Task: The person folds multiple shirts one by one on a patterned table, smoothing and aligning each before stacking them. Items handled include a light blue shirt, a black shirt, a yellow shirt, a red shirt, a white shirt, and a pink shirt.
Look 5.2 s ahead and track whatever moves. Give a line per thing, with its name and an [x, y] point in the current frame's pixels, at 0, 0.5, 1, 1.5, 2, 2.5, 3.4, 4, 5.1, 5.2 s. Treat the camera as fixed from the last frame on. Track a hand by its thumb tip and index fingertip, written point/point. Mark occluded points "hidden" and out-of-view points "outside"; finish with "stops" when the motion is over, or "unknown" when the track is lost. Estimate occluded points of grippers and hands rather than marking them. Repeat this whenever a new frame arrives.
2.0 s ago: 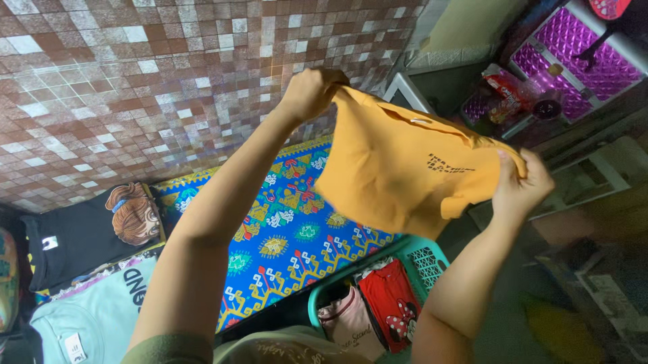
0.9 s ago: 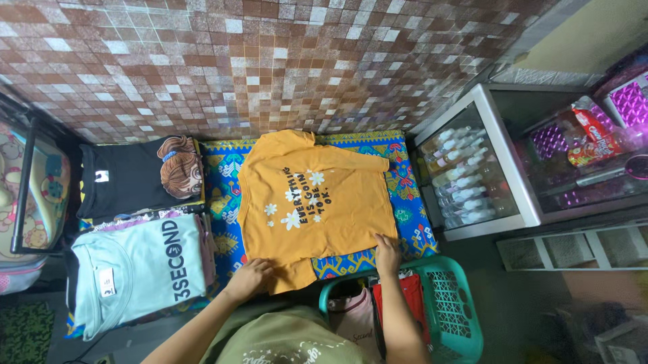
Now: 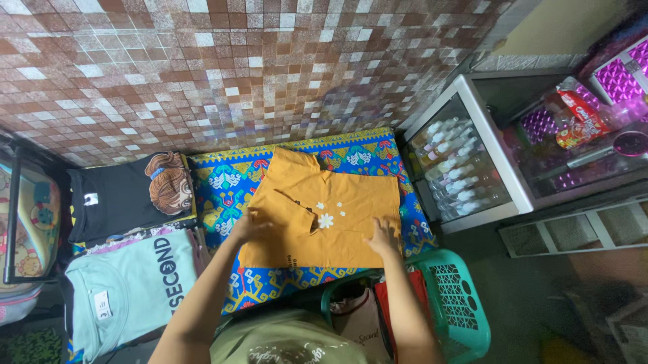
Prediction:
yellow printed T-shirt: [319, 215] [308, 213] [309, 210] [308, 212] [315, 196] [311, 212] [310, 225] [312, 223] [270, 225] [269, 224]
left hand: [272, 224]/[258, 207] [248, 250]/[239, 225] [248, 228]/[251, 218] [249, 195]/[247, 182] [266, 145]/[259, 136] [251, 188]/[251, 171] [273, 262]/[272, 247] [265, 224]/[256, 206] [251, 216]/[257, 215] [245, 222]/[244, 215]
right hand: [364, 241]/[374, 217] [328, 237]/[337, 210] [297, 223]/[295, 213] [320, 183]/[317, 172] [286, 200]/[281, 191] [359, 178]/[358, 172] [334, 232]/[341, 208] [299, 221]/[306, 212] [265, 227]/[271, 211] [256, 228]/[263, 209]

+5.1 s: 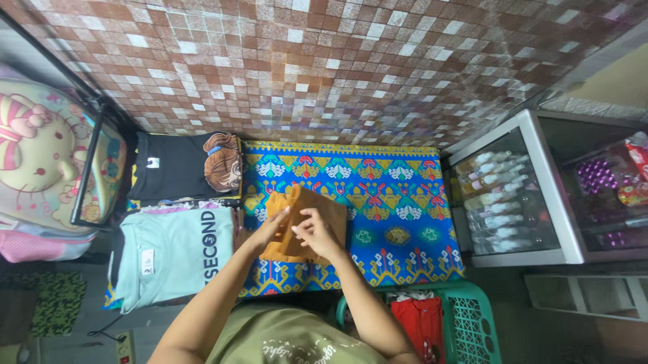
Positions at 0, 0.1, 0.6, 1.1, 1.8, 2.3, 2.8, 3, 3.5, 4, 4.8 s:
yellow printed T-shirt: [307, 226] [305, 226] [302, 229] [280, 204] [185, 150] [185, 159] [193, 174] stops
red Minnie Mouse T-shirt: [419, 326] [419, 326] [419, 326] [419, 326] [419, 326] [419, 326] [419, 326] [419, 326] [430, 355] [473, 311] [330, 267]
left hand: [290, 214]/[293, 214] [282, 218]/[281, 212] [297, 232]/[287, 217] [239, 196]/[260, 185] [155, 172]/[162, 164] [181, 182]/[147, 175] [334, 323]/[342, 320] [330, 317]/[339, 314] [338, 301]/[345, 298] [414, 318]/[432, 300] [345, 234]/[343, 220]
right hand: [302, 227]/[309, 213] [293, 226]/[302, 210] [327, 225]/[333, 219] [298, 240]/[284, 240] [244, 173]/[223, 162] [309, 212]/[308, 203] [403, 303]/[405, 302] [402, 317]/[413, 314] [413, 310]/[414, 308] [472, 329]/[481, 332] [368, 288]/[365, 270]

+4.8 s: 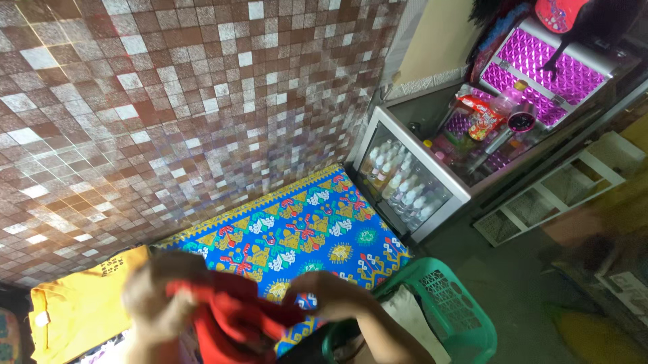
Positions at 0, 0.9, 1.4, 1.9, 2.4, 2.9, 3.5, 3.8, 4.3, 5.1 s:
red Minnie Mouse T-shirt: [233, 318] [301, 227] [268, 237] [281, 261] [282, 259] [287, 249] [284, 258] [283, 254] [278, 254] [283, 257]
left hand: [211, 282]/[208, 270] [217, 216]/[223, 209] [258, 337]/[254, 305] outside/[257, 353] [222, 290]/[219, 281] [240, 320]/[222, 300] [231, 286]/[221, 274] [229, 282]/[218, 271] [220, 305]/[223, 296] [227, 223]/[214, 223]
right hand: [300, 314]/[291, 298] [276, 301]/[271, 281] [327, 245]/[330, 227] [366, 282]/[366, 276] [369, 254]/[368, 251] [341, 274]/[348, 251] [268, 275]/[270, 259] [271, 267]/[271, 252] [277, 282]/[276, 279] [299, 226]/[292, 218]

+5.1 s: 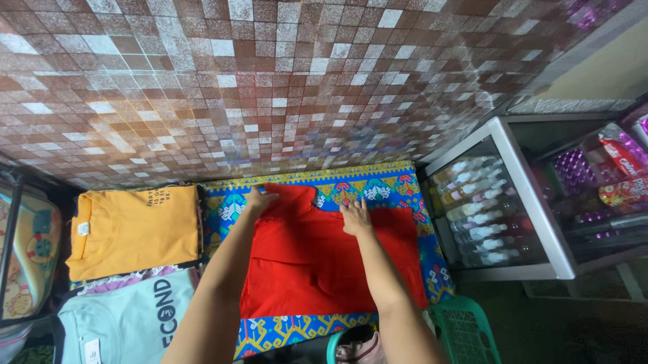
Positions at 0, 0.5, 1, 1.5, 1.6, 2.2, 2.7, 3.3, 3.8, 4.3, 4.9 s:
red Minnie Mouse T-shirt: [329, 258] [332, 278] [331, 280] [333, 281] [335, 281] [294, 274] [292, 277] [237, 265] [90, 219] [130, 220] [138, 241]
left hand: [280, 191]/[267, 184] [253, 266]/[255, 262] [262, 308]/[261, 301] [302, 307]/[301, 278] [302, 313]/[303, 284] [264, 271]/[277, 264] [252, 278]/[238, 263] [167, 276]/[201, 253] [21, 269]/[40, 241] [86, 253]/[97, 244] [120, 241]/[66, 240]
right hand: [350, 222]/[346, 210] [410, 265]/[411, 260] [400, 274]/[426, 267] [405, 277]/[416, 272] [409, 278]/[419, 271] [280, 294]/[293, 265] [329, 277]/[337, 271] [247, 342]/[229, 344] [160, 228]/[144, 232] [174, 225]/[166, 217] [234, 254]/[237, 236]

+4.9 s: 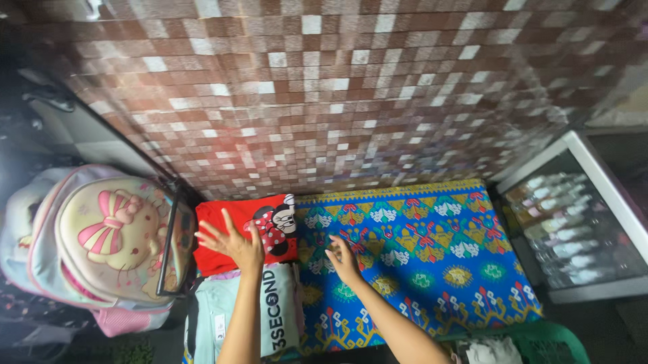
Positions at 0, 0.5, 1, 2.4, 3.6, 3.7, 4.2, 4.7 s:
white long-sleeved shirt: [491, 352] [491, 352] [491, 352] [367, 341] [556, 269] [614, 259] [427, 265] [401, 274]
left hand: [251, 225]/[222, 216] [309, 225]/[294, 207] [388, 344]/[406, 331] [346, 313]/[363, 309] [475, 193]/[480, 175] [510, 169]/[517, 154] [347, 210]/[357, 198] outside/[371, 348]
right hand: [325, 253]/[329, 237] outside outside [400, 301]/[397, 295] outside outside [377, 346]/[375, 318] [473, 335]/[474, 312]

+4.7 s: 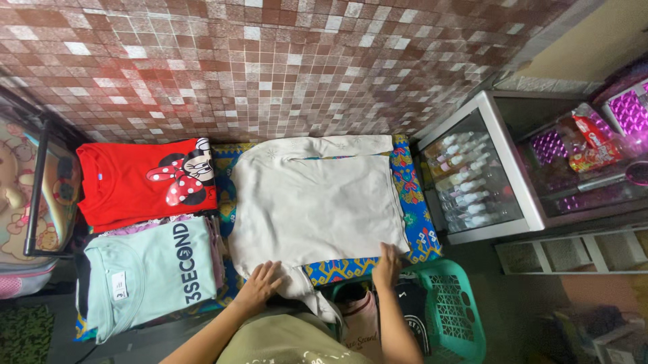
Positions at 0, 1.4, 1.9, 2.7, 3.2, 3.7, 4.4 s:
white long-sleeved shirt: [316, 207] [320, 201] [320, 205] [320, 202] [318, 202] [317, 197] [304, 192]
left hand: [270, 295]/[283, 276] [255, 224]/[251, 215] [252, 231]/[253, 228] [254, 239]/[271, 222] [267, 247]/[273, 221] [268, 174]/[263, 154] [245, 174]/[244, 171]
right hand: [376, 258]/[379, 239] [322, 279]/[325, 270] [412, 198]/[402, 193] [400, 207]/[401, 203] [401, 215]/[418, 207] [370, 171]/[371, 159] [374, 177]/[374, 172]

